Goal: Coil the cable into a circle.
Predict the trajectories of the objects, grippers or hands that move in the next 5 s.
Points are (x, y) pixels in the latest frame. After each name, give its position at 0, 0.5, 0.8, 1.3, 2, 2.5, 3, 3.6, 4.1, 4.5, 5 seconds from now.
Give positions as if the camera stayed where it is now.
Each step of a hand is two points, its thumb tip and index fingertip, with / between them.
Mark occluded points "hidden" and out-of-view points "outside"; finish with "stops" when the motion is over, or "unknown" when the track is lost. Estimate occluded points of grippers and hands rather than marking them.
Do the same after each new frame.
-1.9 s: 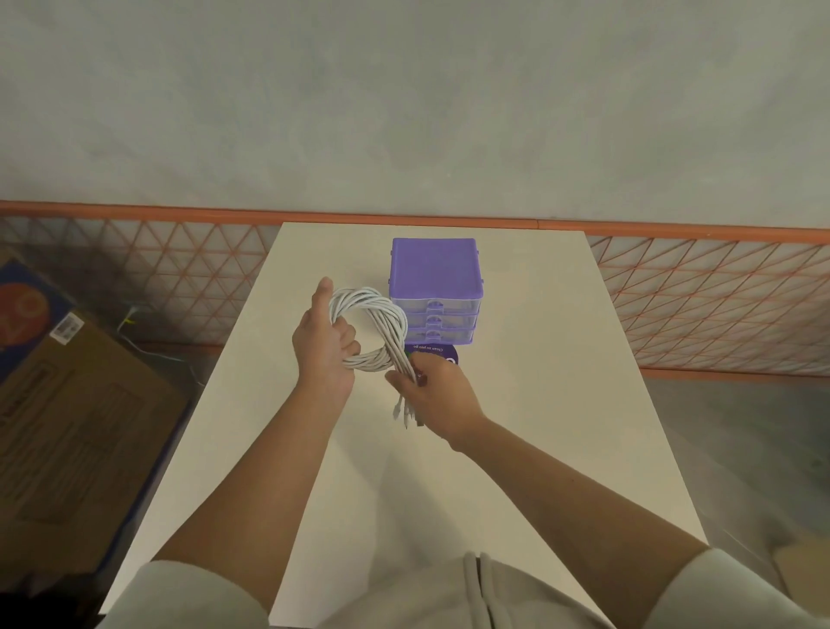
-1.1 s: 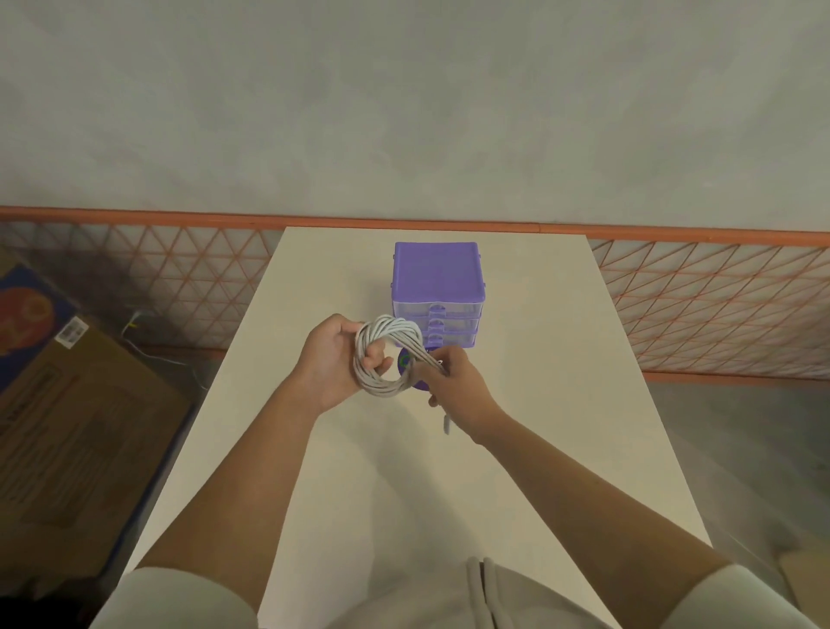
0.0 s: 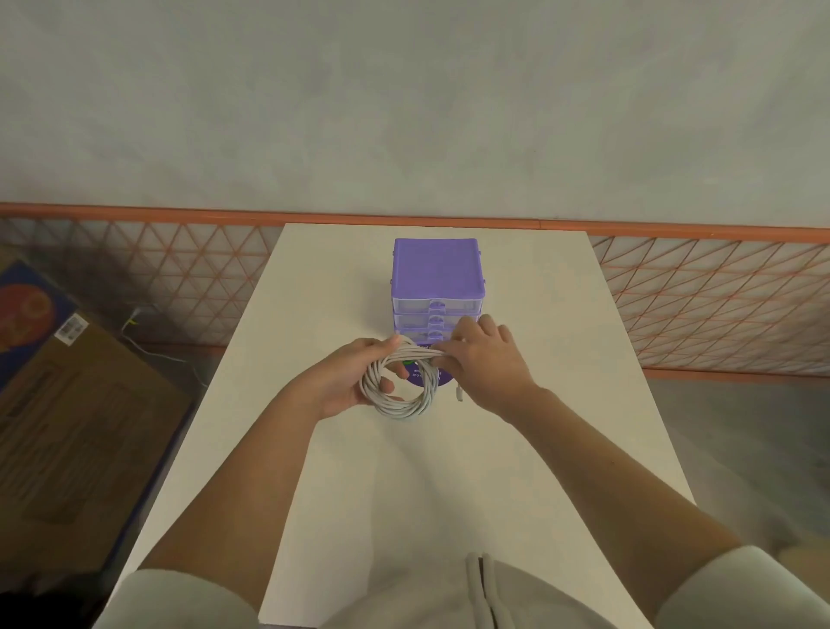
white cable bundle: (401, 380) (401, 387) (397, 382) (400, 375) (410, 367) (417, 368) (414, 375) (419, 368) (415, 365) stops
left hand: (401, 336)/(406, 356) (405, 376)/(409, 366) (398, 346)/(398, 358) (395, 327)/(401, 346) (404, 319)/(397, 334) (410, 317)/(404, 327) (402, 327)/(398, 335) (404, 321)/(401, 328) (401, 318)/(398, 325) (394, 314)/(396, 328) (387, 319)/(389, 336)
right hand: (440, 354)/(438, 350) (441, 362)/(439, 361) (435, 370)/(433, 371) (427, 365)/(417, 365) (434, 353)/(413, 356) (411, 376)/(412, 369) (405, 381)/(403, 378) (401, 373)/(407, 369) (410, 343)/(408, 357) (451, 329)/(422, 352) (450, 355)/(415, 340)

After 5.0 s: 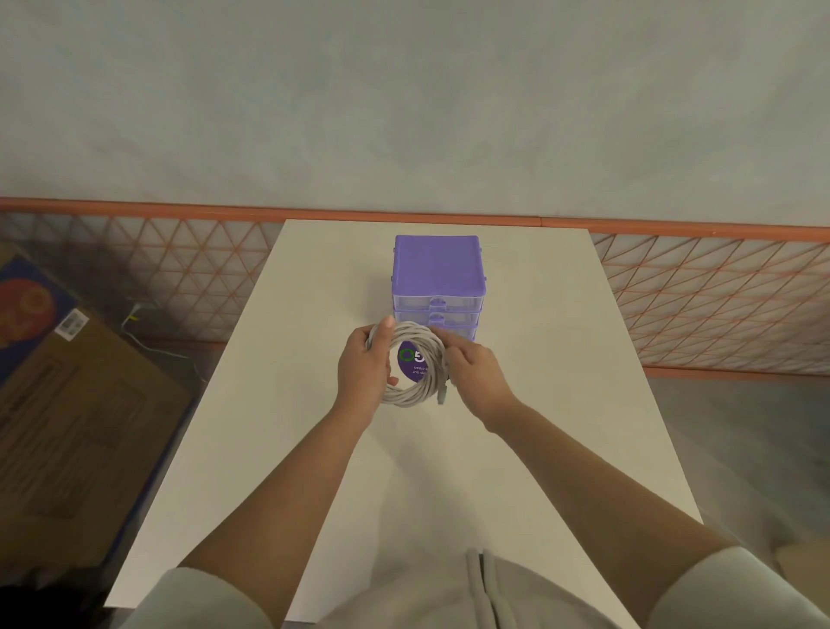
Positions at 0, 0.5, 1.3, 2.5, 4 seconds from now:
white cable bundle: (410, 363) (401, 363) (405, 361) (421, 366) (444, 452)
left hand: (388, 316)/(390, 333) (380, 314)/(382, 327) (376, 323)/(381, 331) (402, 328)/(394, 334) (441, 418)/(444, 422)
right hand: (451, 352)/(416, 338) (439, 352)/(424, 369) (411, 363)/(406, 360) (415, 367)/(418, 366) (436, 443)/(445, 419)

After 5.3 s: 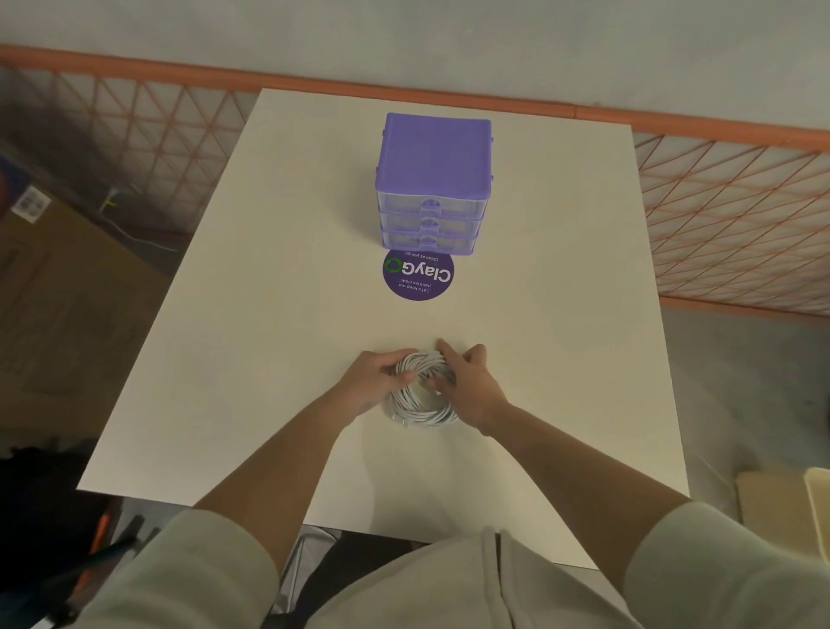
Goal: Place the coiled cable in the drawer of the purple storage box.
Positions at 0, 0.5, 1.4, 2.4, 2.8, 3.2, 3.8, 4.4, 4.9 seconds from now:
clear plastic drawer with purple handle: (429, 241) (429, 241) (429, 241) (417, 225) (422, 233) (420, 250) (427, 267) (424, 286) (424, 286)
left hand: (414, 376)/(422, 353) (414, 371)/(408, 348) (402, 315)/(404, 315) (413, 186)/(405, 177) (417, 191)/(407, 181) (419, 188)/(413, 180) (413, 193)/(412, 200) (411, 188)/(412, 202) (413, 355)/(419, 345)
right hand: (426, 375)/(439, 340) (438, 379)/(445, 353) (451, 298)/(453, 306) (429, 245)/(429, 249) (429, 250)/(430, 255) (440, 277)/(441, 290) (472, 285)/(477, 274) (471, 304)/(482, 300) (461, 363)/(458, 362)

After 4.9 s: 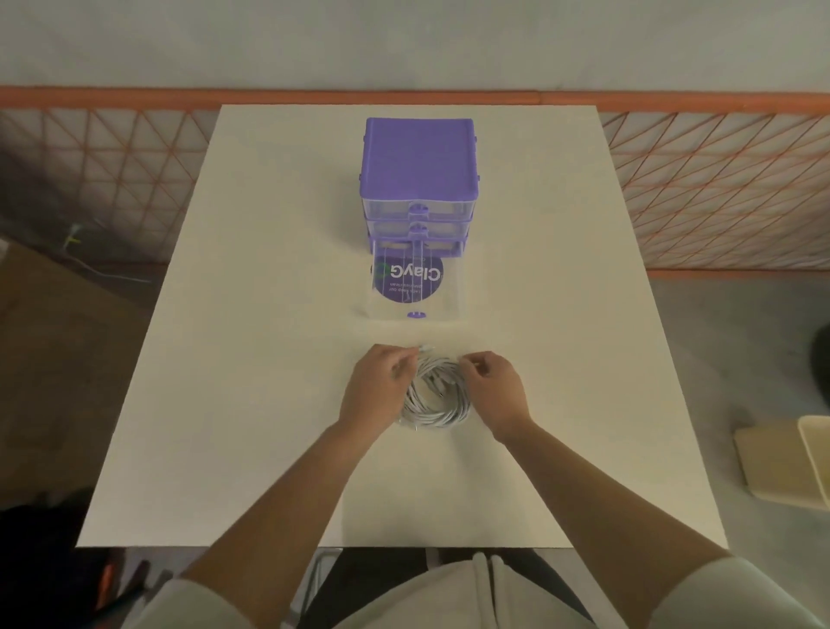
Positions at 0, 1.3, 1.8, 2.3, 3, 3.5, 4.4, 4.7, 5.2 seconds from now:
white cable bundle: (434, 392) (429, 298) (423, 271) (427, 271) (421, 270) (420, 270) (415, 261) (419, 256) (421, 254)
clear plastic drawer with purple handle: (416, 285) (416, 285) (416, 285) (416, 285) (416, 285) (416, 285) (415, 269) (416, 266) (419, 264)
left hand: (415, 358)/(419, 347) (412, 274)/(410, 284) (413, 252)/(402, 261) (400, 248)/(391, 259) (419, 266)/(396, 253) (390, 181)/(356, 189) (410, 189)/(371, 187) (413, 185)/(372, 185) (405, 291)/(377, 218)
right hand: (464, 361)/(461, 360) (455, 291)/(456, 264) (452, 248)/(448, 246) (418, 281)/(443, 257) (420, 288)/(429, 263) (414, 295)/(402, 270) (411, 293)/(398, 244) (416, 296)/(423, 253) (424, 282)/(451, 219)

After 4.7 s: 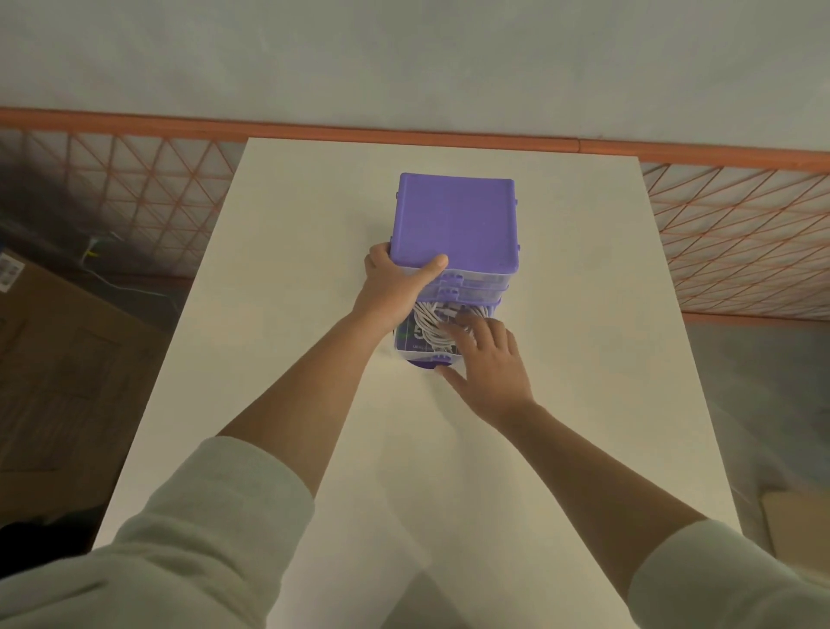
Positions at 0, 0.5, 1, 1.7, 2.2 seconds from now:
white cable bundle: (447, 324) (450, 322) (448, 318) (451, 305) hidden
clear plastic drawer with purple handle: (442, 332) (446, 330) (447, 322) (448, 312) (447, 304)
left hand: (447, 256)/(401, 246) (430, 362)/(403, 278) (431, 343)/(402, 286) (428, 320)/(395, 285) (420, 304)/(392, 285)
right hand: (441, 366)/(451, 321) (451, 355)/(484, 286) (458, 339)/(495, 297) (475, 325)/(500, 299) (477, 303)/(503, 279)

